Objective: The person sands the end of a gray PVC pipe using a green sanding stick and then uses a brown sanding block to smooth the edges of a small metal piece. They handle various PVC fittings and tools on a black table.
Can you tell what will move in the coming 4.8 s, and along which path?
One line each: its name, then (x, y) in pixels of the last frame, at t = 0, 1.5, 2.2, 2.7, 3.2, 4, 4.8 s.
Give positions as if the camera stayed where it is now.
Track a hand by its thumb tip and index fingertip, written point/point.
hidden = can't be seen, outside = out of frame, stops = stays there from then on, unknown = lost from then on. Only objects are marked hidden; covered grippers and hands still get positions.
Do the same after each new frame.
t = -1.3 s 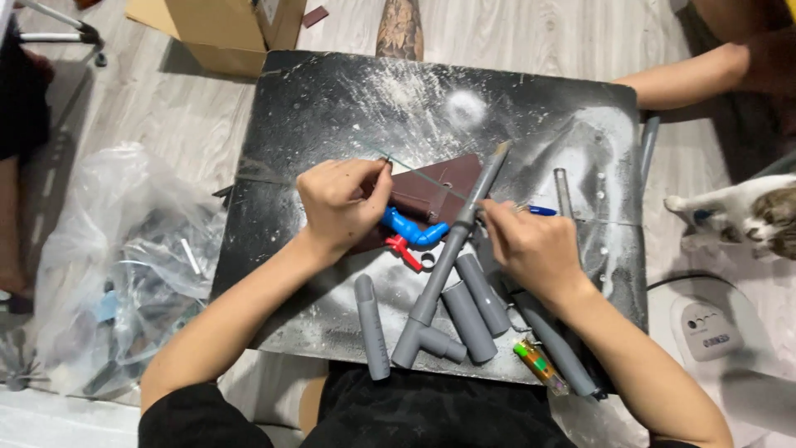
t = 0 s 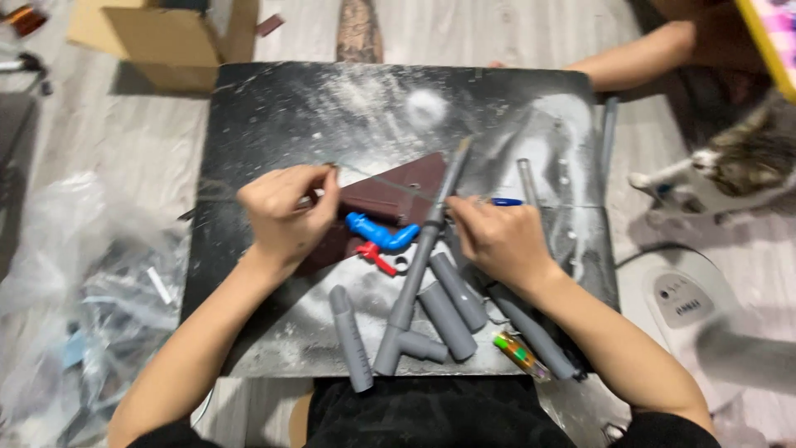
green hacksaw blade: (400, 185) (429, 162) (415, 173) (402, 173) (403, 175) (395, 176) (385, 168)
small thin metal piece: (333, 165) (349, 172) (341, 174) (332, 168) (329, 168) (317, 152) (326, 161)
left hand: (331, 164)/(334, 176) (345, 171)/(346, 180) (337, 175)/(333, 187) (328, 168)/(325, 179) (326, 167)/(323, 178) (311, 152)/(309, 161) (326, 164)/(326, 170)
right hand: (458, 210)/(453, 206) (475, 161)/(512, 155) (480, 171)/(494, 175) (474, 175)/(485, 180) (475, 179)/(483, 179) (465, 201)/(451, 194) (459, 203)/(428, 188)

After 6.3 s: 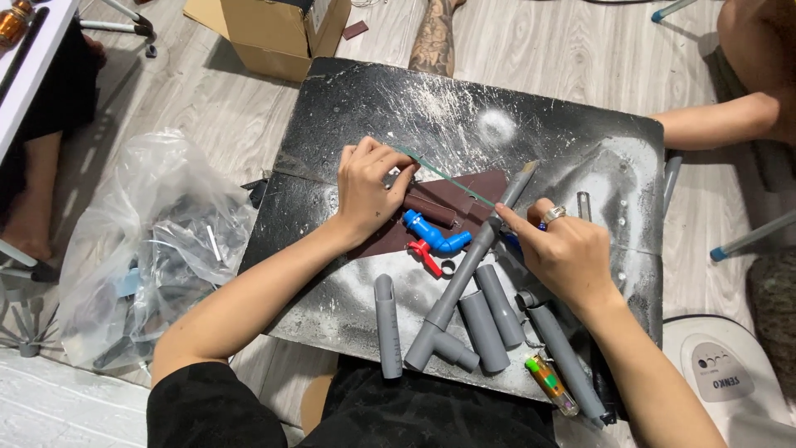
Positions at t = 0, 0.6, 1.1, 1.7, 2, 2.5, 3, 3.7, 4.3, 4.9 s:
green hacksaw blade: (458, 184) (456, 186) (456, 191) (456, 193) (452, 194) (450, 194) (455, 196) (459, 195) (458, 191) (473, 180)
small thin metal piece: (417, 163) (412, 159) (421, 172) (422, 175) hidden hidden hidden hidden (430, 180) (430, 174)
left hand: (412, 166)/(411, 167) (411, 157)/(408, 167) (414, 165)/(411, 176) (418, 172)/(410, 183) (412, 171)/(407, 181) (408, 168)/(405, 180) (412, 171)/(406, 182) (417, 175)/(410, 183) (427, 181)/(421, 186) (430, 180)/(415, 187)
right hand: (527, 215)/(500, 210) (529, 218)/(500, 212) (526, 226)/(492, 218) (527, 228)/(493, 217) (524, 228)/(491, 220) (518, 230)/(486, 222) (522, 230)/(491, 219) (528, 231)/(496, 218) (531, 225)/(502, 214) (540, 214)/(515, 205)

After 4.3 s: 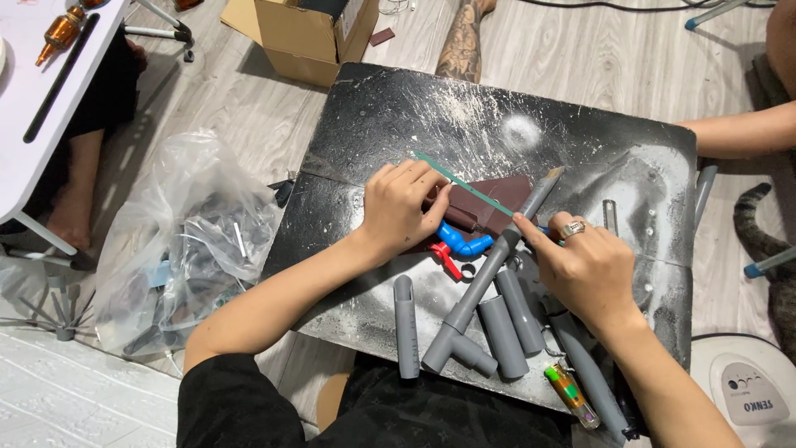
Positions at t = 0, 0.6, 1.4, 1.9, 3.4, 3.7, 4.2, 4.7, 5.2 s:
green hacksaw blade: (478, 194) (494, 184) (479, 192) (476, 191) (487, 194) (488, 194) (498, 185) (502, 182) (478, 195)
small thin metal piece: (450, 183) (450, 177) (450, 170) (449, 159) (457, 173) (458, 174) (457, 173) (463, 169) (449, 167)
left hand: (447, 184)/(441, 188) (450, 182)/(435, 190) (445, 175)/(444, 164) (444, 182)/(445, 165) (447, 189)/(448, 179) (449, 190)/(450, 180) (453, 186)/(451, 180) (451, 178)/(452, 175) (443, 167)/(440, 174)
right hand: (551, 230)/(522, 219) (561, 220)/(535, 210) (552, 220)/(541, 220) (536, 222)/(532, 214) (541, 225)/(540, 215) (539, 220)/(539, 216) (547, 214)/(551, 212) (550, 216)/(542, 211) (531, 248)/(517, 233)

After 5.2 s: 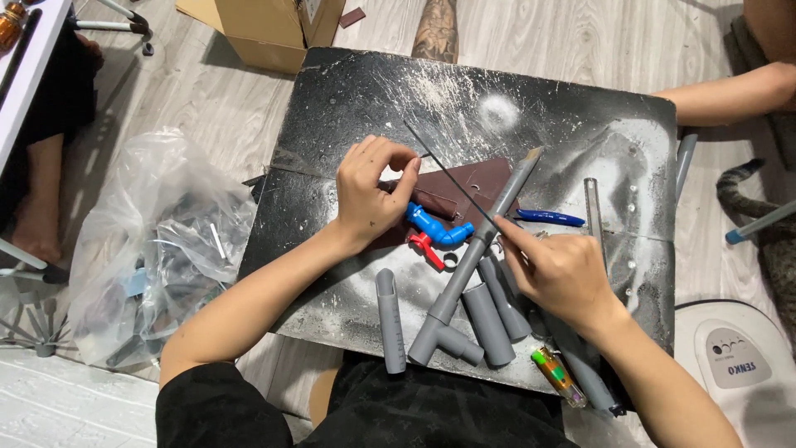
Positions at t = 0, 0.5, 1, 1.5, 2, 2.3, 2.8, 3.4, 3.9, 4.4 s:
small thin metal piece: (424, 156) (416, 150) (418, 157) (434, 169) hidden hidden hidden hidden hidden (445, 172)
left hand: (418, 155)/(415, 163) (411, 150)/(408, 159) (413, 157)/(412, 163) (426, 170)/(425, 173) (421, 168)/(418, 170) (419, 169)/(418, 173) (426, 176)/(425, 180) (418, 162)/(416, 169) (429, 182)/(427, 190) (442, 176)/(439, 178)
right hand: (512, 235)/(498, 220) (502, 245)/(480, 217) (499, 250)/(477, 221) (498, 249)/(477, 218) (496, 251)/(476, 219) (495, 253)/(475, 220) (493, 249)/(476, 216) (497, 249)/(480, 216) (499, 250)/(479, 216) (505, 245)/(487, 214)

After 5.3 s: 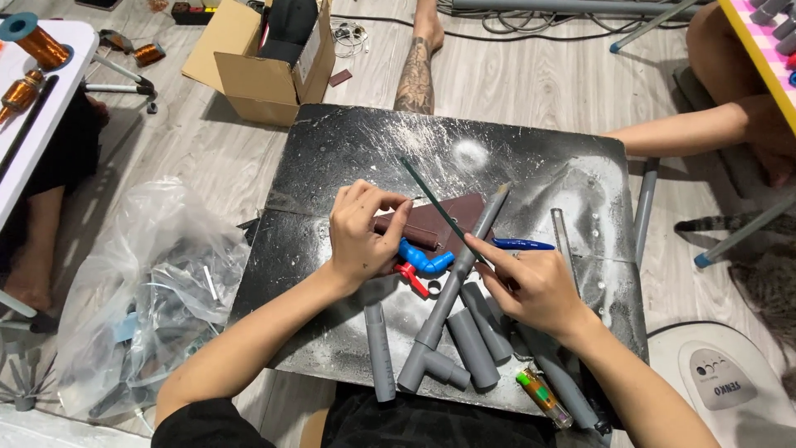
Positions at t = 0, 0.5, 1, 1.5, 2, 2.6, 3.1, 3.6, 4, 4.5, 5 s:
green hacksaw blade: (443, 213) (439, 213) (436, 226) (438, 228) (439, 223) (502, 191) (528, 188) stops
small thin metal piece: (418, 199) (409, 198) (406, 202) (406, 203) (406, 199) (406, 197) (416, 204) (436, 219) (434, 204) (434, 213) (434, 205)
left hand: (408, 200)/(405, 202) (405, 197)/(402, 201) (404, 203)/(403, 204) (403, 203)/(401, 208) (397, 198)/(398, 205) (397, 192)/(397, 192) (408, 202)/(407, 204) (430, 222)/(431, 220) (410, 220)/(409, 217) (394, 222)/(407, 225) (395, 221)/(408, 224)
right hand: (486, 261)/(467, 235) (484, 263)/(465, 237) (480, 264)/(462, 244) (480, 268)/(462, 253) (488, 265)/(464, 248) (517, 227)/(504, 200) (545, 223)/(542, 198) (449, 225)/(438, 206) (447, 207)/(443, 206) stops

